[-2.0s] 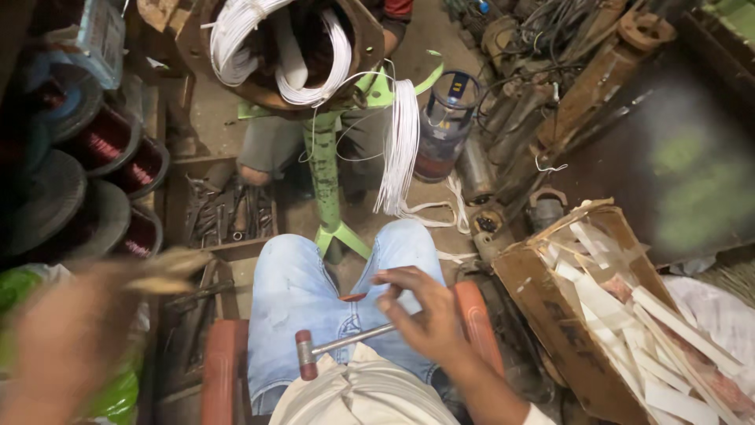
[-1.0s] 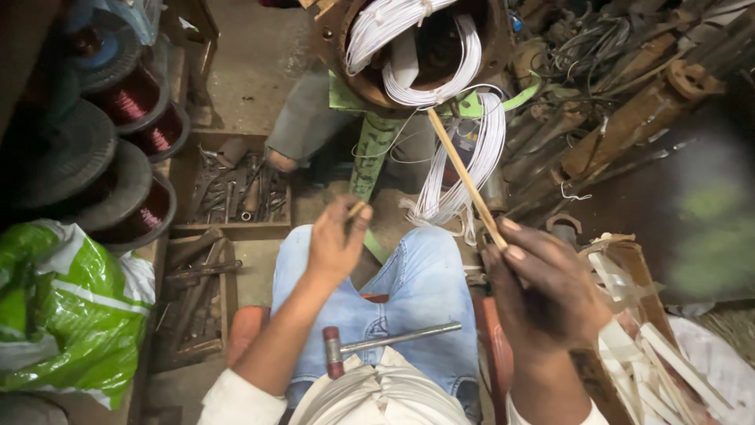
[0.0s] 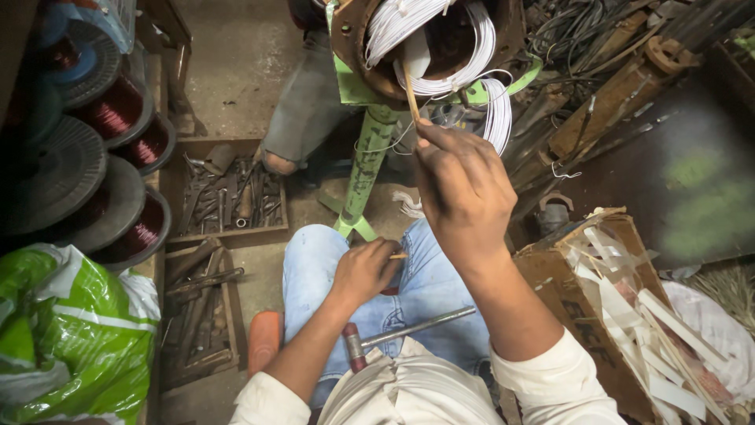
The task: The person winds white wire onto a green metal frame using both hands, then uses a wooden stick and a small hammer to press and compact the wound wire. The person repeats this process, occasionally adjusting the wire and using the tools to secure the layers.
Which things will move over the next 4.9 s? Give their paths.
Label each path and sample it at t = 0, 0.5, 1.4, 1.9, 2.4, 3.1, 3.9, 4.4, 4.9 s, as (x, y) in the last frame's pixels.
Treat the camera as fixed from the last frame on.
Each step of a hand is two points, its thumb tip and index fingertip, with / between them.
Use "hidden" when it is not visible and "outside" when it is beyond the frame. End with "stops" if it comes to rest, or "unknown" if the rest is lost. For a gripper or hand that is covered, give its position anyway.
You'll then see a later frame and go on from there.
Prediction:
thin wooden stick: (398, 256) (397, 259) (395, 262) (394, 261) (393, 260) (475, 260) (533, 50) (511, 39) (511, 20)
left hand: (398, 259)/(396, 248) (398, 266)/(396, 254) (395, 270)/(392, 258) (394, 269)/(391, 257) (392, 270)/(389, 259) (464, 274)/(470, 248) (486, 109)/(476, 40) (464, 121)/(465, 69) (453, 116)/(467, 65)
right hand: (420, 152)/(427, 147) (413, 154)/(421, 154) (401, 94)/(415, 75) (422, 90)/(435, 75) (443, 63)/(448, 43) (495, 284)/(496, 267) (537, 95)/(556, 102) (505, 77)/(524, 83) (453, 263)/(456, 256)

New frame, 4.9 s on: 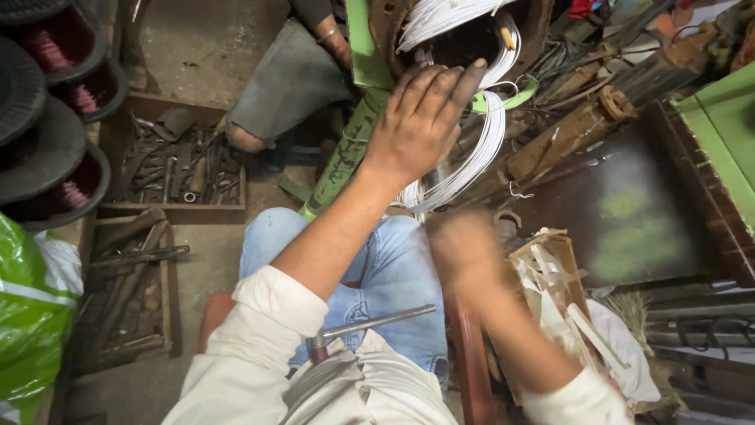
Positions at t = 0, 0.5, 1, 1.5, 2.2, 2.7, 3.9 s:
hammer with red-tipped head and metal handle: (359, 326) (438, 247) (539, 111) (555, 90) (550, 87) (535, 63) (521, 99)
left hand: (451, 111)/(477, 64) (464, 112)/(491, 64) (465, 112)/(492, 59) (463, 107)/(488, 56) (464, 113)/(482, 60) (460, 110)/(475, 70) (443, 116)/(443, 91)
right hand: (429, 249)/(433, 242) (461, 257)/(464, 246) (541, 121)/(569, 103) (559, 97)/(570, 80) (550, 98)/(554, 88) (561, 112)/(548, 83) (524, 167)/(531, 127)

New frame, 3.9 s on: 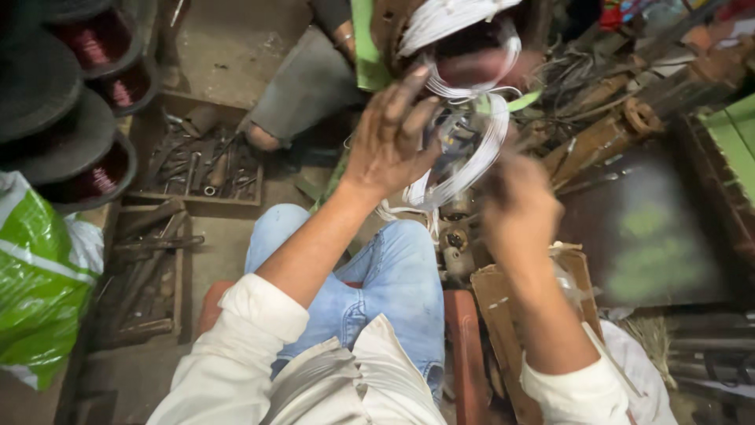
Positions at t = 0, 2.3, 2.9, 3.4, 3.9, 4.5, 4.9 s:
hammer with red-tipped head and metal handle: (501, 112) (499, 245) (535, 227) (449, 123) (455, 113) (515, 150) (447, 114)
right hand: (510, 180)/(516, 140) (508, 265)/(519, 252) (520, 263)/(553, 242) (472, 191)/(482, 177) (460, 192)/(489, 165) (462, 170)/(479, 158) (439, 155)/(457, 130)

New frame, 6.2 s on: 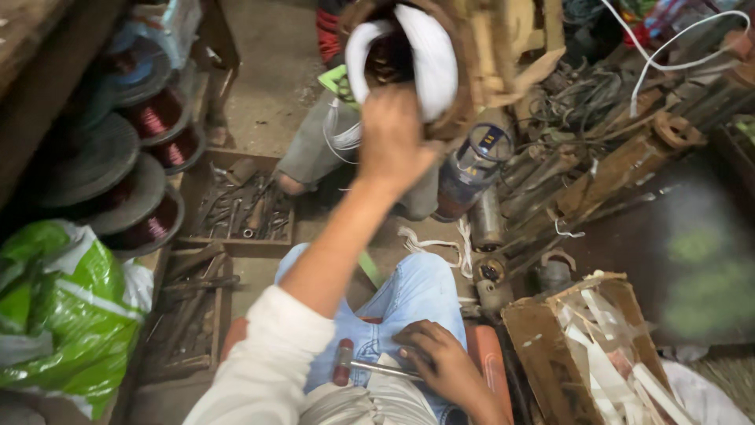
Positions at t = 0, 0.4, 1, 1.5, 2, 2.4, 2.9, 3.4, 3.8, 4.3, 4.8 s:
rusty motor stator with white windings: (413, 65) (427, 52) (425, 67) (443, 82) (405, 73) (404, 86) stops
loose coil of white wire: (342, 130) (342, 130) (342, 130) (342, 130) (342, 130) (342, 130) (342, 130) (342, 130) (342, 130) (449, 191) (479, 254)
left hand: (436, 139)/(417, 101) (360, 91)/(364, 51) (526, 139)/(431, 108) (429, 127)/(384, 85) (377, 106)/(342, 61) (311, 198)/(300, 179) (283, 229)/(275, 215) (280, 229)/(277, 222) (284, 234)/(285, 225) (290, 240)/(290, 233) (395, 331)/(392, 280)
right hand: (403, 355)/(400, 342) (407, 326)/(406, 318) (423, 319)/(423, 311) (424, 314)/(421, 308) (430, 298)/(427, 292) (482, 264)/(483, 262) (484, 264)/(477, 267) (482, 263)/(475, 264) (495, 250)/(490, 248) (482, 166)/(464, 174) (563, 242)/(535, 231)

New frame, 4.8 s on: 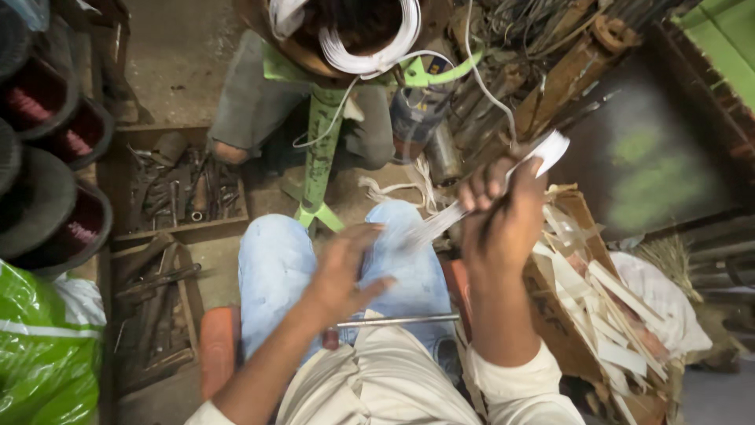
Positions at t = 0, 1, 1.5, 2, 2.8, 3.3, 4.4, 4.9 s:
loose coil of white wire: (484, 191) (440, 249) (337, 269) (319, 254) (321, 301) (337, 269) (333, 244) (316, 272)
left hand: (385, 282)/(373, 233) (343, 326)/(359, 295) (213, 361)/(275, 337) (146, 336)/(224, 311) (219, 407)/(254, 373) (278, 316)/(291, 285) (265, 256)/(247, 167) (180, 256)/(252, 171)
right hand: (544, 162)/(515, 156) (535, 168)/(512, 153) (442, 176)/(458, 118) (499, 193)/(483, 170) (301, 288)/(293, 249) (357, 222)/(371, 216) (411, 277)/(449, 232) (417, 205)/(410, 173)

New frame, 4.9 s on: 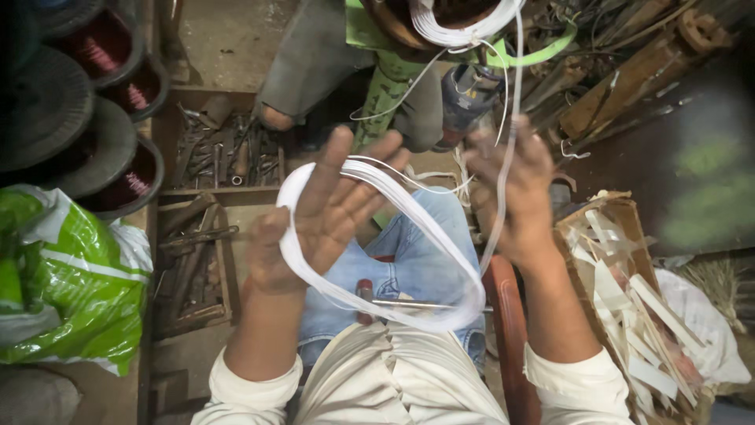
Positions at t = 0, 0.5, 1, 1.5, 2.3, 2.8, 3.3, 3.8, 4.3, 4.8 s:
loose coil of white wire: (380, 246) (393, 231) (425, 225) (436, 235) (386, 225) (389, 232) (391, 232) (390, 231) (393, 231) (414, 234)
left hand: (274, 211)/(343, 136) (288, 201)/(342, 125) (362, 230)/(398, 147) (380, 237)/(407, 154) (351, 231)/(363, 147) (367, 240)/(381, 160) (372, 240)/(383, 157) (374, 242)/(382, 160) (377, 237)/(389, 160) (342, 223)/(384, 145)
right hand: (482, 192)/(480, 158) (536, 184)/(538, 157) (385, 280)/(388, 269) (392, 280)/(396, 285) (444, 96)/(439, 40) (448, 20)/(445, 13) (450, 33)/(445, 1) (425, 37)/outside (425, 74)/(432, 14) (387, 303)/(411, 198)

